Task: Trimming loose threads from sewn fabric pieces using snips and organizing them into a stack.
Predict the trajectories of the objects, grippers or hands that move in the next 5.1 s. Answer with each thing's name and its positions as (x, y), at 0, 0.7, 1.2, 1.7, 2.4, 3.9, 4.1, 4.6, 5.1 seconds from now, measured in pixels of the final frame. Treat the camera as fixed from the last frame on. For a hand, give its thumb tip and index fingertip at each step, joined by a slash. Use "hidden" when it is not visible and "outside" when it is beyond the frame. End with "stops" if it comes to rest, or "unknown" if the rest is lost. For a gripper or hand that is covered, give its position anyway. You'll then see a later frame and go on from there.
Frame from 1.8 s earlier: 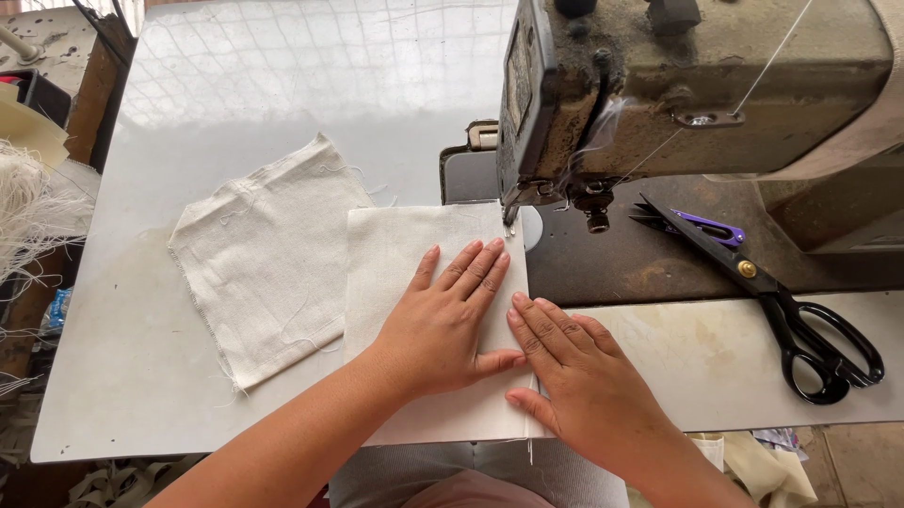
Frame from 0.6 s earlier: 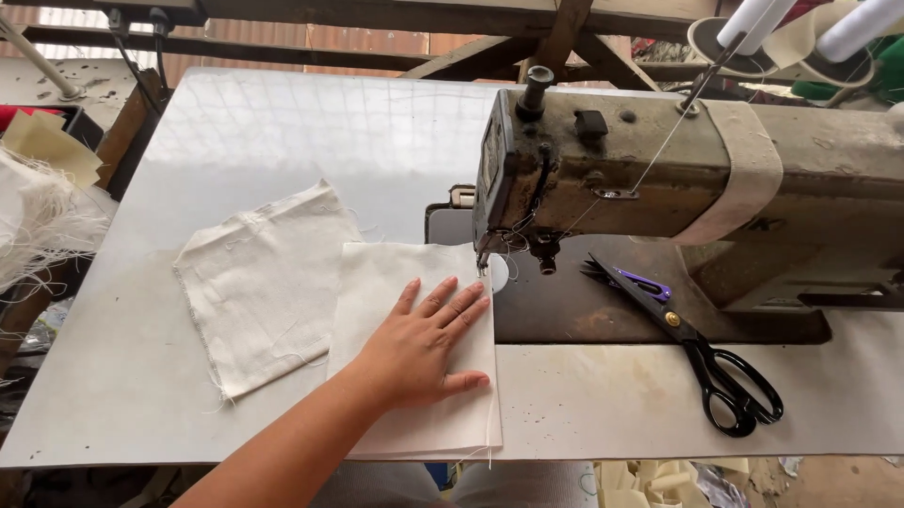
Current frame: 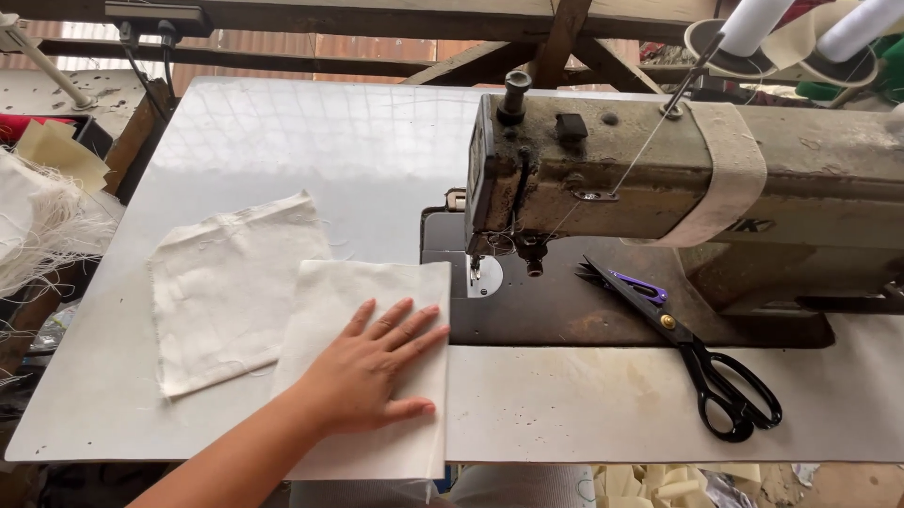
folded white fabric piece: (364, 368) (350, 375) (350, 375) (340, 354) stops
large black tailor scissors: (684, 339) (684, 339) (684, 339) (684, 339) (689, 343) (669, 443) (689, 356) (685, 335) (685, 335)
white sewing thread: (459, 253) (448, 296) (456, 353) (441, 316) (511, 327) (511, 327) (453, 260) (454, 250) (469, 261)
left hand: (435, 408)/(450, 327) (433, 293)/(435, 301) (429, 401)/(424, 409) (407, 382)/(382, 314) outside (511, 352)/(512, 357) (459, 286)/(460, 293) (475, 284)/(478, 283) (471, 275)/(469, 277)

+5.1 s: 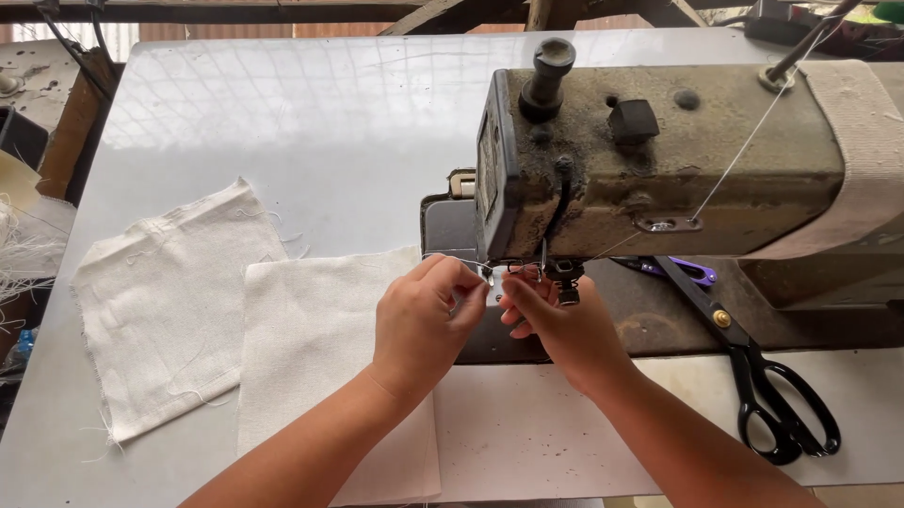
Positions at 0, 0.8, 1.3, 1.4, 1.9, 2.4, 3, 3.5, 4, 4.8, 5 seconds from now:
white sewing thread: (477, 274) (475, 264) (478, 267) (479, 267) (508, 357) (470, 376) (466, 370) (476, 382) (433, 317) (454, 261) (480, 267)
left hand: (481, 287)/(478, 290) (478, 273)/(474, 279) (479, 272)/(474, 280) (480, 273)/(472, 279) (515, 438)/(538, 402) (473, 434)/(475, 436) (471, 448)/(470, 456) (490, 457)/(490, 465) (472, 389)/(472, 397) (471, 307)/(468, 308) (474, 276)/(473, 276)
right hand: (514, 282)/(508, 302) (521, 278)/(503, 298) (495, 277)/(500, 311) (493, 267)/(497, 296) (545, 431)/(548, 440) (461, 431)/(457, 416) (511, 405)/(490, 415) (507, 456)/(507, 462) (511, 380)/(509, 388) (518, 319)/(517, 316) (522, 278)/(521, 278)

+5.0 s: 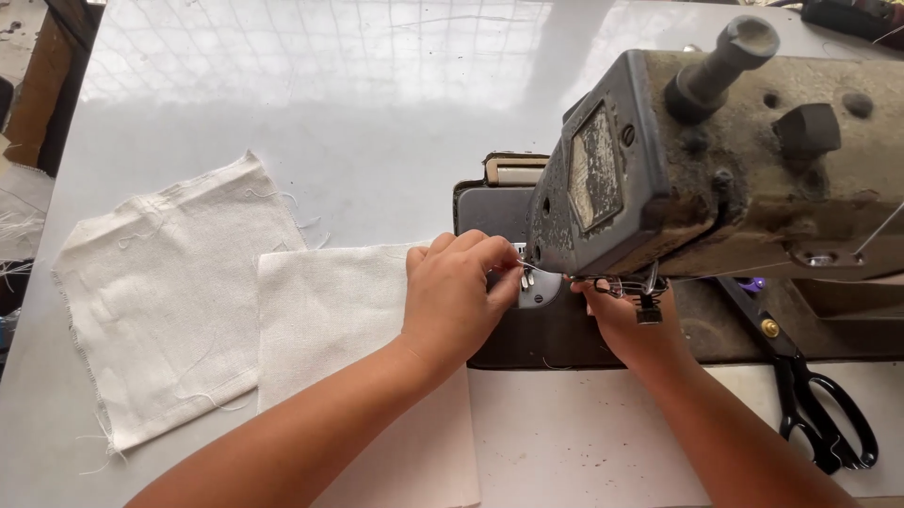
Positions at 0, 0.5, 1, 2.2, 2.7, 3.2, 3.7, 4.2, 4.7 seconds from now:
white sewing thread: (530, 265) (546, 278) (546, 298) (549, 335) (534, 346) (503, 323) (546, 314) (611, 338) (607, 327)
left hand: (517, 273)/(515, 273) (517, 270)/(513, 276) (515, 269)/(513, 275) (489, 314)/(502, 299) (478, 323)/(534, 292) (463, 289)/(495, 281) (550, 358)/(547, 355) (511, 284)/(517, 274) (513, 276)/(511, 278)
right hand: (568, 276)/(562, 275) (585, 291)/(579, 298) (605, 304)/(598, 318) (568, 377)/(568, 382) (560, 430)/(556, 442) (497, 414)/(495, 422) (596, 500)/outside (686, 356)/(681, 354) (689, 325)/(687, 330)

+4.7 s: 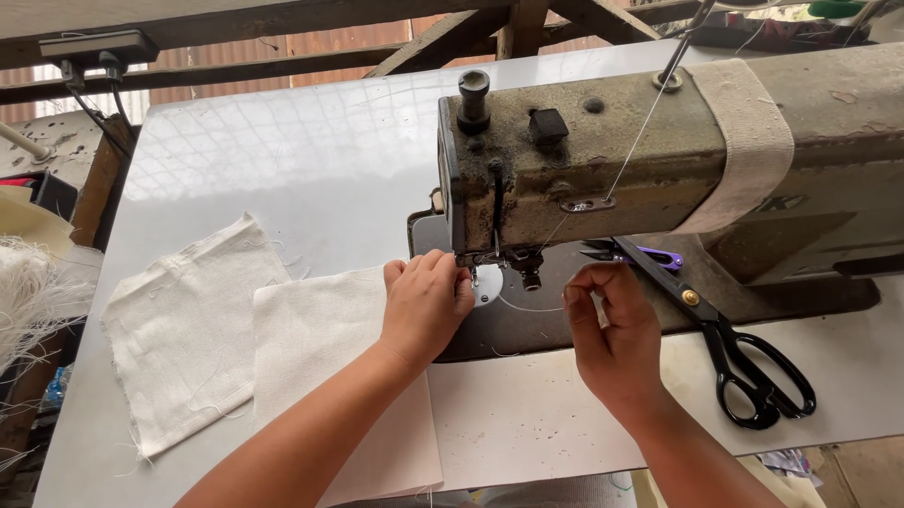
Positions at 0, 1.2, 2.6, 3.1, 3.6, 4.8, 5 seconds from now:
folded white fabric piece: (346, 385) (346, 385) (346, 385) (346, 385) (346, 385) (405, 407) (398, 403)
white sewing thread: (531, 309) (536, 298) (503, 315) (493, 310) (539, 276) (525, 284) (525, 284)
left hand: (461, 283)/(458, 284) (474, 322)/(475, 324) (508, 432)/(500, 408) outside outside (500, 449)/(477, 315) (482, 406)/(470, 314)
right hand: (579, 291)/(572, 293) (527, 286)/(529, 278) (530, 268)/(493, 267) (564, 260)/(536, 268) (581, 267)/(562, 260) (495, 338)/(475, 300) (483, 339)/(472, 303)

